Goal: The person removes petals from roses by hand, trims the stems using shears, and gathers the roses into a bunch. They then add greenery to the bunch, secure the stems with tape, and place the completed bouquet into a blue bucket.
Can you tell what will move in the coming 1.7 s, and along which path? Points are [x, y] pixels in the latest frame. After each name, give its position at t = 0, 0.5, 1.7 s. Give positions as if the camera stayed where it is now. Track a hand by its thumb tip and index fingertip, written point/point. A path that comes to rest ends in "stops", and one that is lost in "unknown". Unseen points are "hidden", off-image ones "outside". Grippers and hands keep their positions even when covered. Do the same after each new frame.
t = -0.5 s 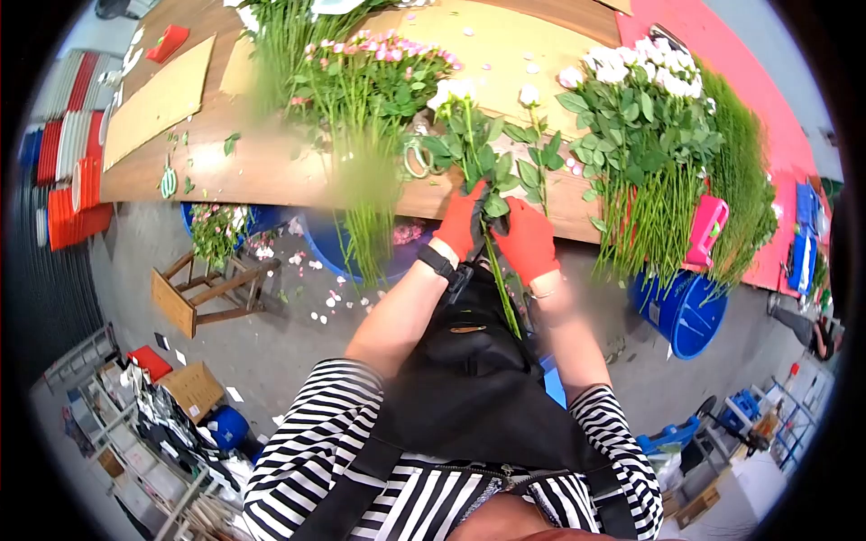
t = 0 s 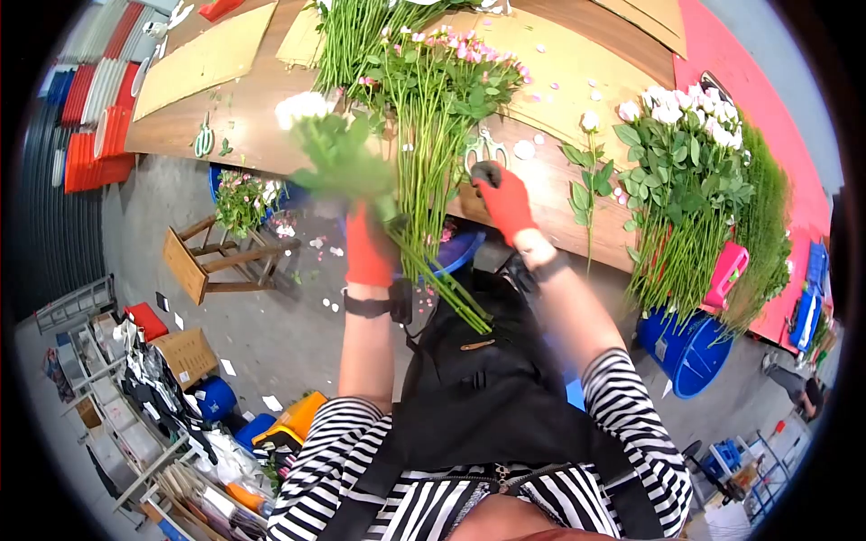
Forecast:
bunch of white roses: [368, 196] [344, 223] [384, 163]
left hand: [362, 193]/[378, 193] [330, 207]/[349, 211] [381, 166]/[392, 161]
right hand: [477, 178]/[480, 168] [466, 144]/[477, 136] [488, 142]/[485, 139]

